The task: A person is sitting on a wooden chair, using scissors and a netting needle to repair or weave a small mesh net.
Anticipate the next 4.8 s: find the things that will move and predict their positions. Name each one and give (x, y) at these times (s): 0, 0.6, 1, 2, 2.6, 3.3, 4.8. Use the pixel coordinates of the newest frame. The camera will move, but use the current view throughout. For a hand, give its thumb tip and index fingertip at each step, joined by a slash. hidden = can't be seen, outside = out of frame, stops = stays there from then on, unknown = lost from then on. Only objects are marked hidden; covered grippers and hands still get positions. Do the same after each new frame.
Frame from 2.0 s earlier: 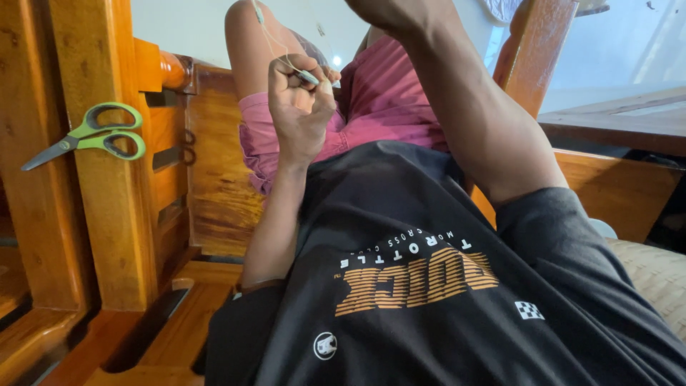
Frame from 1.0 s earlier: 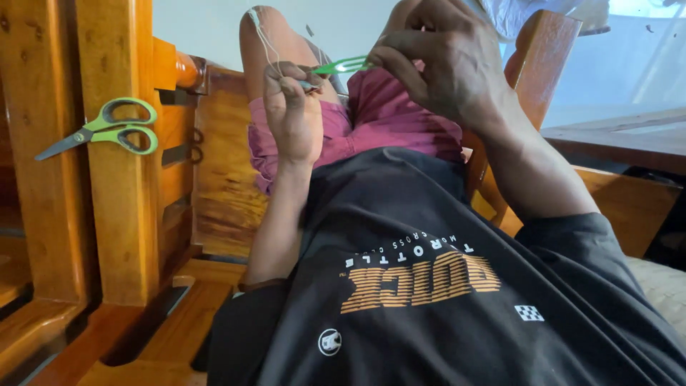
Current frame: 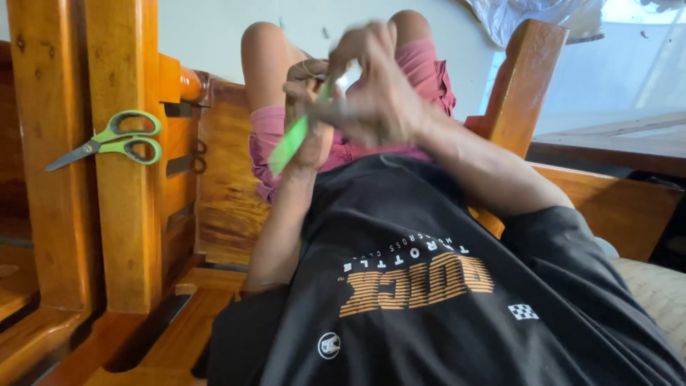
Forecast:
green plastic netting needle: (302, 127) (356, 159) (385, 140) (365, 21) (336, 58) (358, 135) (381, 37)
white mesh net with small weights: (311, 71) (284, 63) (286, 67) (301, 68) (318, 80) (273, 50) (279, 60)
left hand: (303, 83)/(325, 70) (319, 83)/(306, 77) (327, 85)/(310, 83) (343, 92)/(326, 81) (349, 94)/(326, 85) (262, 73)/(288, 64) (313, 81)/(301, 76)
right hand: (308, 108)/(312, 104) (352, 174)/(343, 163) (373, 146)/(358, 141) (358, 17)/(396, 40) (329, 81)/(312, 46) (391, 154)/(380, 155) (366, 64)/(369, 44)

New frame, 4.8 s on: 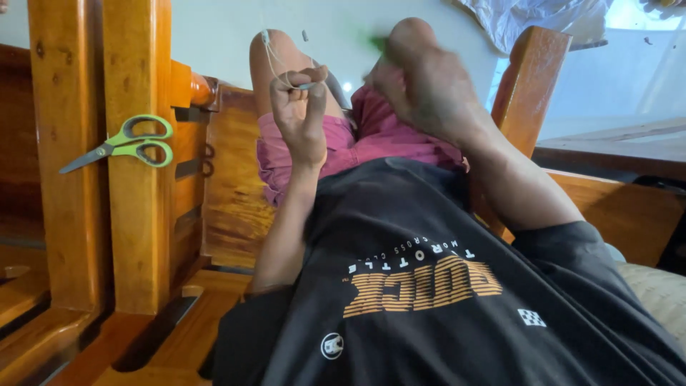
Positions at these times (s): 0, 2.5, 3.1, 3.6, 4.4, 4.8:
green plastic netting needle: (384, 45) (336, 193) (369, 70) (319, 84) (392, 72) (377, 18)
left hand: (318, 88)/(307, 83) (315, 95)/(307, 90) (285, 90)/(300, 98) (294, 91)/(298, 88) (307, 89)/(312, 91) (326, 90)/(319, 81)
right hand: (370, 72)/(372, 52) (331, 199)/(338, 198) (343, 72)/(346, 61) (329, 98)/(315, 64) (391, 82)/(395, 54) (346, 40)/(341, 47)

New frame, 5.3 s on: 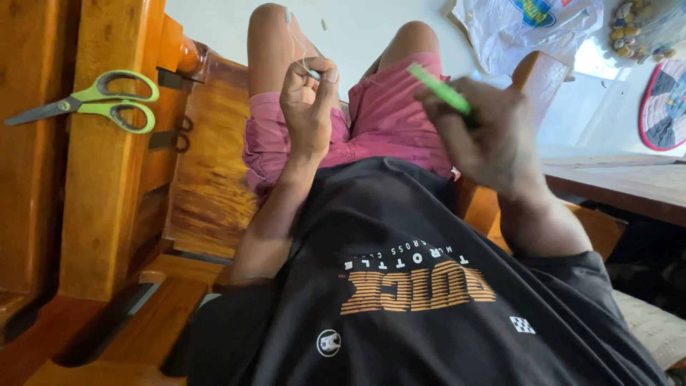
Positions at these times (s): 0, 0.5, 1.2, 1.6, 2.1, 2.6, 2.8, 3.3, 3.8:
green plastic netting needle: (448, 95) (382, 190) (386, 148) (356, 179) (365, 113) (365, 73) (369, 72) (359, 78) (312, 138)
white mesh net with small weights: (300, 51) (314, 57) (275, 45) (271, 48) (286, 57) (282, 60) (285, 61) (292, 57) (303, 45)
left hand: (331, 72)/(329, 68) (325, 72)/(325, 51) (269, 73)/(259, 70) (267, 89)/(254, 85) (303, 100)/(282, 89) (313, 110)/(295, 95) (313, 111)/(298, 93) (323, 114)/(309, 90) (329, 93)/(309, 71)
right hand: (428, 108)/(427, 116) (388, 176)/(358, 180) (390, 145)/(365, 135) (352, 179)/(341, 169) (375, 111)/(363, 88) (359, 66)/(369, 64) (364, 64)/(371, 63) (361, 74)/(364, 64) (315, 129)/(301, 127)

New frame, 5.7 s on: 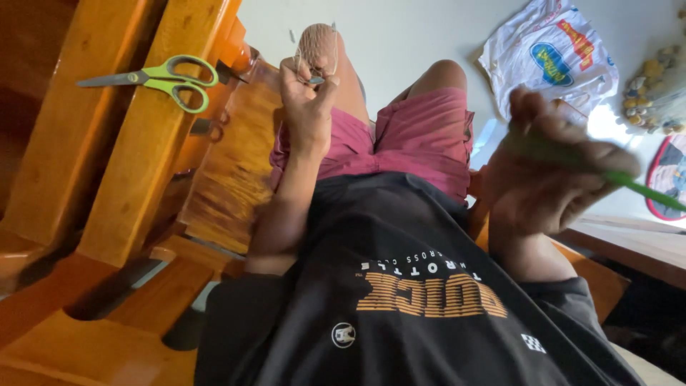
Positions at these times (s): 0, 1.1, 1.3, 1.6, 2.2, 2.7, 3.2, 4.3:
green plastic netting needle: (595, 168) (359, 83) (381, 127) (420, 129) (432, 135) (408, 126) (430, 163) (451, 150)
white mesh net with small weights: (316, 56) (319, 61) (319, 59) (327, 61) (331, 61) (328, 66) (330, 68) (319, 67)
left hand: (335, 80)/(307, 80) (350, 98)/(321, 91) (337, 95)/(323, 89) (336, 92)/(323, 87) (343, 95)/(326, 92) (338, 98)/(323, 95) (338, 98)/(324, 94) (322, 90)/(306, 94)
right hand: (593, 179)/(566, 160) (385, 56)/(356, 72) (391, 126)/(370, 106) (418, 133)/(408, 128) (432, 148)/(433, 132) (403, 142)/(407, 137) (420, 170)/(411, 166) (429, 154)/(419, 147)

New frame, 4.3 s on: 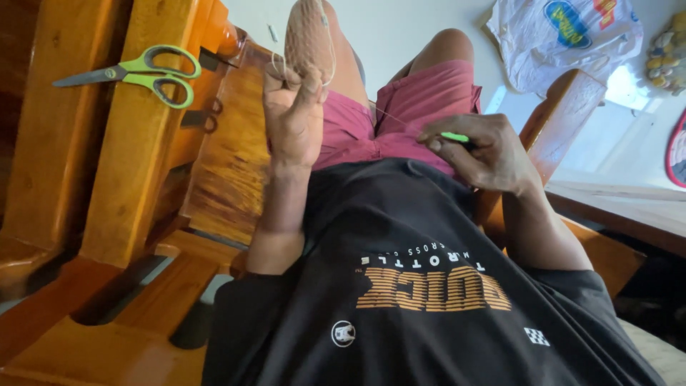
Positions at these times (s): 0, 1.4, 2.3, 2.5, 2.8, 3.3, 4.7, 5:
green plastic netting needle: (456, 137) (418, 64) (418, 213) (361, 200) (342, 198) (416, 60) (459, 62) (524, 29)
white mesh net with small weights: (308, 54) (320, 49) (315, 45) (319, 46) (316, 52) stops
left hand: (313, 79)/(296, 84) (335, 80)/(320, 80) (332, 82)/(320, 91) (346, 76)/(333, 95) (333, 85)/(317, 97) (329, 90)/(310, 91) (345, 78)/(331, 87) (322, 78)/(316, 87)
right hand: (432, 143)/(421, 136) (407, 68)/(414, 30) (395, 190)/(379, 179) (339, 195)/(340, 189) (323, 183)/(333, 182) (380, 66)/(382, 51) (432, 72)/(423, 45) (508, 62)/(511, 36)

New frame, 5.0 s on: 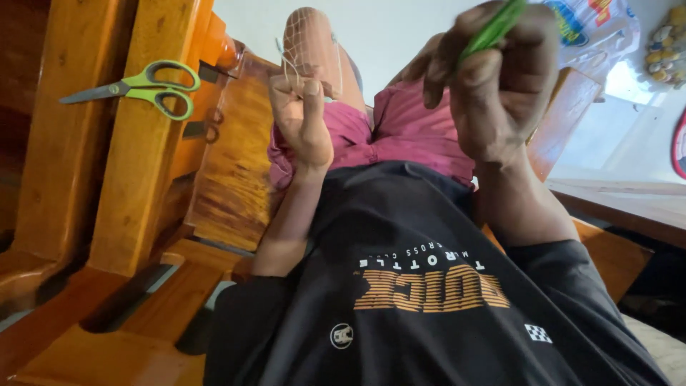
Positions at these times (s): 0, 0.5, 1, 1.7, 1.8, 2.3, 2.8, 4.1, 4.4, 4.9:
green plastic netting needle: (495, 29) (408, 60) (392, 53) (371, 65) (378, 84) (459, 104) (528, 91) (410, 156) (425, 94) (211, 80)
white mesh net with small weights: (311, 58) (305, 62) (306, 62) (312, 61) (313, 63) (325, 66) (326, 69) (328, 65) (330, 54) hidden
left hand: (313, 84)/(308, 92) (310, 96)/(300, 105) (316, 100)/(305, 108) (327, 100)/(315, 111) (330, 101)/(318, 111) (333, 103)/(324, 115) (332, 103)/(325, 115) (349, 88)/(336, 92) (337, 73)/(340, 48) (286, 63)/(290, 62)
right hand: (482, 60)/(484, 36) (393, 63)/(382, 54) (388, 60)/(369, 64) (376, 69)/(367, 61) (380, 84)/(369, 62) (425, 122)/(436, 88) (499, 90)/(476, 70) (399, 157)/(389, 151) (408, 104)/(405, 75) (219, 100)/(168, 71)

